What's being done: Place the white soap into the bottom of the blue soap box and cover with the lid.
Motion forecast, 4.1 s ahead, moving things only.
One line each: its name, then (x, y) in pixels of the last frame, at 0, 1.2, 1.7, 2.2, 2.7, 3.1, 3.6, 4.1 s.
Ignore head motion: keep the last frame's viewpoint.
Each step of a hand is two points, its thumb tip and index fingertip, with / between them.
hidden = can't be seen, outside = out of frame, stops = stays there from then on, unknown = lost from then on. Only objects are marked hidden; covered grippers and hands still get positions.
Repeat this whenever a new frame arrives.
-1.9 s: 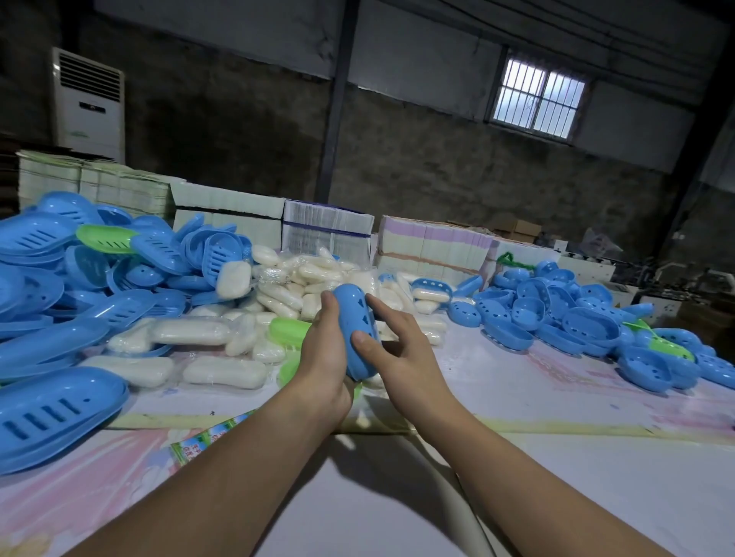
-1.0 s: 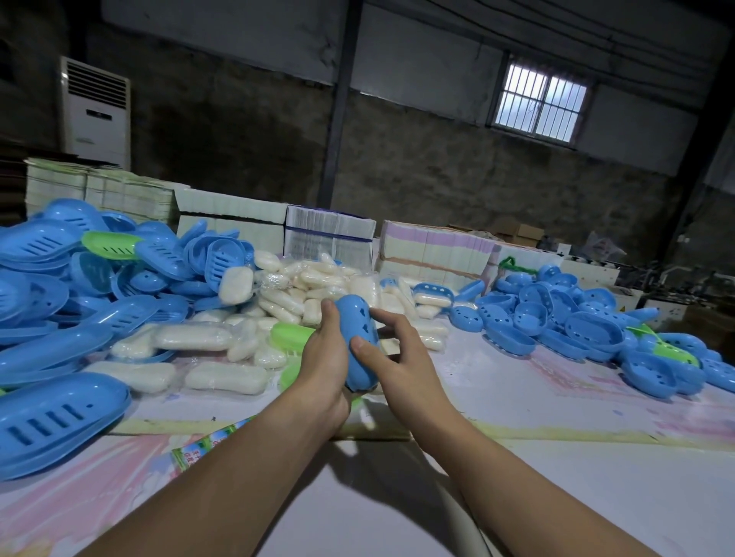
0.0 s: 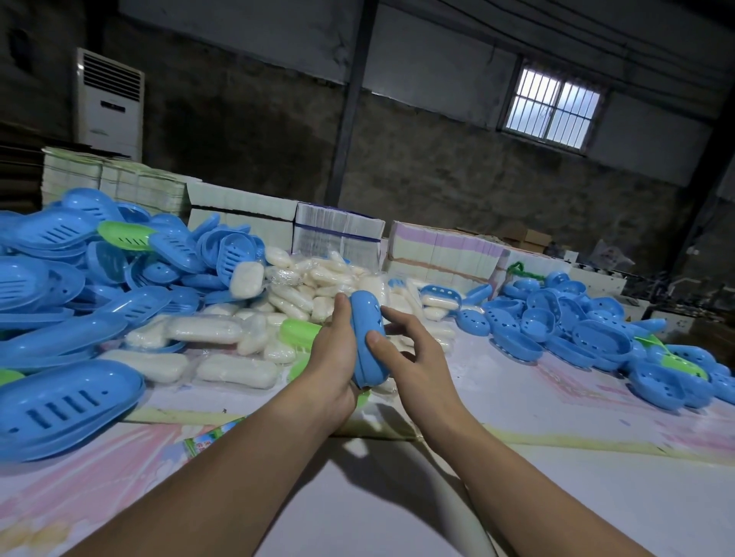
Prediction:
blue soap box lid: (369, 335) (379, 331) (373, 335) (366, 345) (371, 349) (380, 348) (376, 351) (374, 344)
left hand: (341, 291)/(369, 314) (345, 290)/(375, 314) (341, 294)/(370, 315) (340, 297)/(367, 315) (346, 302)/(362, 311) (357, 302)/(378, 312) (354, 301)/(370, 303) (348, 285)/(361, 284)
right hand: (369, 333)/(378, 307) (371, 326)/(389, 295) (371, 330)/(381, 301) (366, 331)/(372, 309) (368, 329)/(371, 311) (379, 322)/(368, 316) (373, 326)/(366, 321) (370, 330)/(366, 315)

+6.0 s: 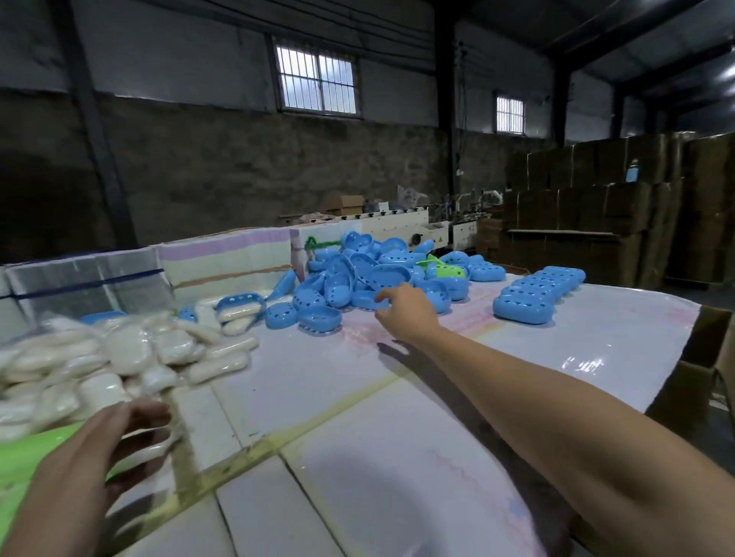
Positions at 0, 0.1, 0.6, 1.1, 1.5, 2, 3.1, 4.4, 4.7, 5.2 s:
blue soap box bottom: hidden hidden hidden hidden hidden outside outside outside outside (1, 491)
wrapped white soap bar: hidden hidden hidden (52, 414) (52, 414) (52, 414) (104, 354) outside outside (5, 474)
left hand: (124, 393)/(168, 394) (120, 398)/(168, 407) (71, 431)/(87, 431) outside outside outside outside outside outside/(3, 420) outside/(26, 423)
right hand: (380, 309)/(376, 299) (316, 318)/(312, 310) (117, 434)/(92, 426) (59, 492)/(22, 480) (44, 509)/(2, 503) (67, 488)/(30, 486) (72, 411)/(109, 377) outside outside (182, 362)/(181, 350)

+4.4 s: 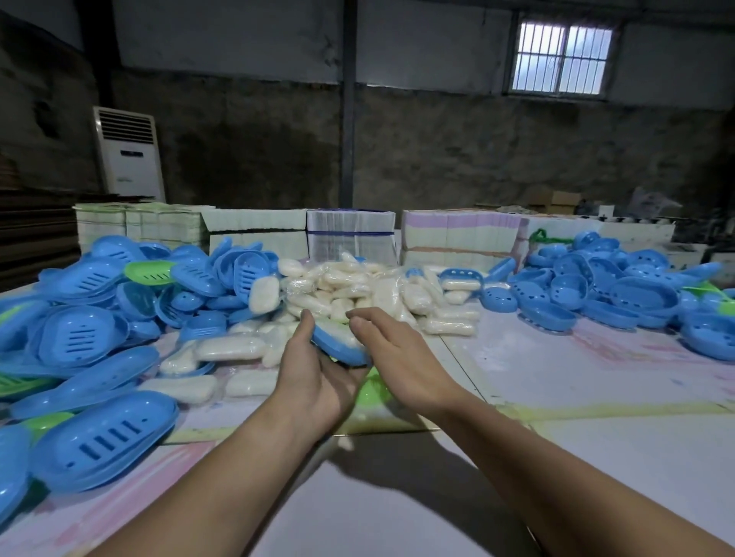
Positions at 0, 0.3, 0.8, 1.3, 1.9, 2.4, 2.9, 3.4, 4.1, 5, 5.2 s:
blue soap box bottom: (339, 347) (334, 350) (355, 355) (365, 368) (353, 361) (344, 376) (346, 360) (342, 361) (349, 353) (352, 362) (349, 367)
wrapped white soap bar: (341, 333) (333, 333) (362, 345) (375, 359) (361, 353) (359, 353) (357, 354) (343, 346) hidden hidden hidden
blue soap box lid: (547, 316) (547, 316) (547, 316) (546, 308) (404, 288) (354, 336) (379, 328) (367, 346) (367, 342) (368, 344) (360, 347)
left hand: (315, 305)/(354, 309) (318, 305)/(364, 310) (331, 306)/(370, 317) (348, 314)/(386, 326) (335, 318)/(367, 321) (337, 312)/(374, 319) (334, 310)/(379, 325) (328, 308)/(369, 322) (343, 300)/(353, 287) (341, 303)/(361, 304) (332, 305)/(352, 305)
right hand: (355, 321)/(337, 323) (342, 345)/(341, 339) (443, 313)/(439, 303) (536, 336)/(542, 330) (426, 280)/(423, 271) (359, 334)/(363, 305) (362, 327)/(377, 296) (359, 332)/(370, 300) (357, 335)/(371, 290) (356, 332)/(370, 298) (349, 330)/(365, 297)

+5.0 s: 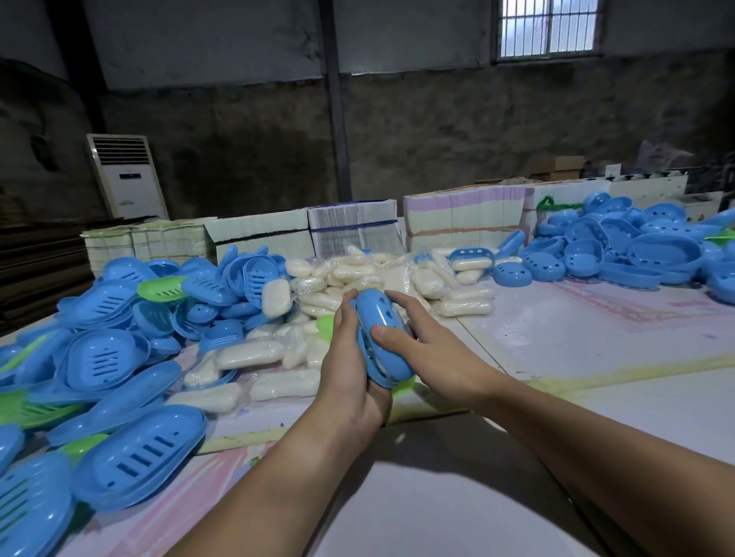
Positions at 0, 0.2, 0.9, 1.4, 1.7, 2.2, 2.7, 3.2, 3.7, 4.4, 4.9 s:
blue soap box bottom: (371, 354) (369, 359) (375, 358) (379, 358) (379, 356) (383, 322) (378, 317) (375, 338) (364, 342) stops
blue soap box lid: (385, 334) (378, 337) (390, 351) (390, 349) (391, 348) (403, 326) (400, 324) (393, 328) (383, 330) stops
left hand: (353, 296)/(373, 295) (344, 299)/(364, 297) (365, 307)/(381, 309) (362, 312)/(366, 294) (376, 292)/(380, 308) (399, 331)/(396, 281) (378, 325)/(384, 280) (374, 310)/(382, 291) (358, 295)/(397, 307) (353, 307)/(371, 304) (351, 301)/(360, 288)
right hand: (371, 323)/(381, 288) (365, 321)/(376, 287) (378, 309)/(379, 344) (376, 310)/(377, 333) (378, 303)/(380, 344) (398, 287)/(390, 333) (398, 290)/(397, 304) (386, 299)/(397, 294) (370, 317)/(390, 281) (364, 327)/(386, 285) (369, 315)/(382, 285)

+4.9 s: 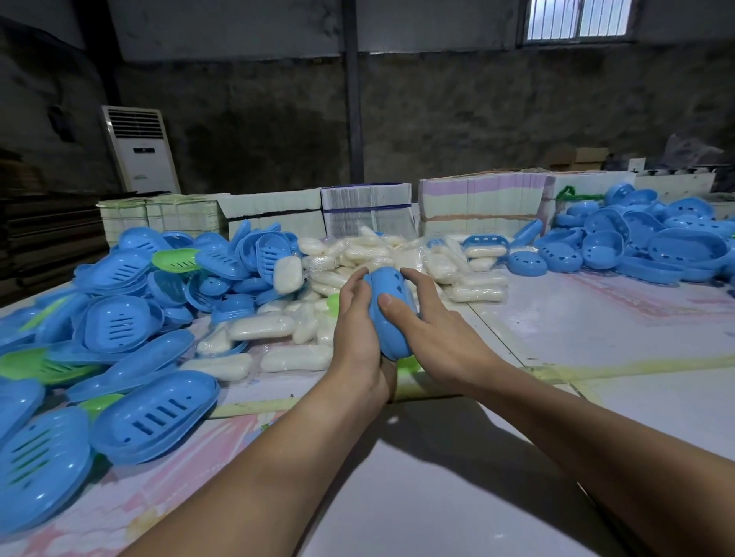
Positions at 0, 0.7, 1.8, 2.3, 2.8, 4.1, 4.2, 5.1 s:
blue soap box bottom: (374, 318) (379, 311) outside outside outside hidden hidden hidden
blue soap box lid: (392, 310) (393, 303) outside outside outside hidden hidden hidden
left hand: (365, 279)/(375, 266) (366, 263)/(385, 249) (392, 281)/(418, 283) unknown
right hand: (383, 292)/(397, 264) (389, 300)/(394, 252) outside unknown

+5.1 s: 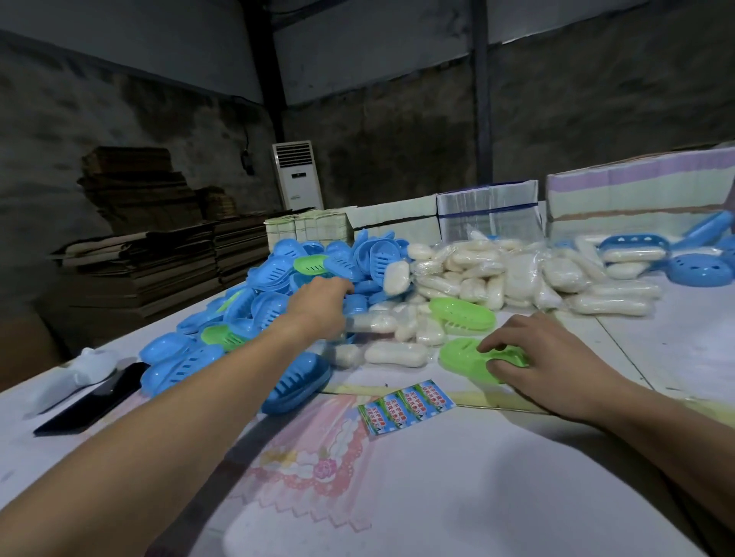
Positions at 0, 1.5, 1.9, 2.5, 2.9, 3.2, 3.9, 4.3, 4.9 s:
blue soap box bottom: hidden (394, 326) (367, 314) (374, 315) (401, 332) (384, 323) (420, 314) (435, 317) (478, 341)
wrapped white soap bar: (396, 354) hidden (400, 353) (415, 314) (401, 315) (390, 316) (419, 300) (434, 308) (477, 328)
left hand: (332, 313)/(350, 292) (382, 329)/(382, 314) (356, 292)/(364, 292) (353, 285)/(373, 284) (388, 281)/(417, 288) (375, 276)/(405, 282) (410, 274)/(432, 274) (423, 277)/(453, 279) (457, 297)/(488, 297)
right hand: (488, 362)/(473, 350) (398, 333)/(405, 306) (395, 365)/(415, 339) (426, 307)/(427, 327) (399, 321)/(419, 327) (389, 342)/(386, 304) (424, 305)/(418, 294) (427, 282)/(424, 274) (674, 292)/(684, 270)

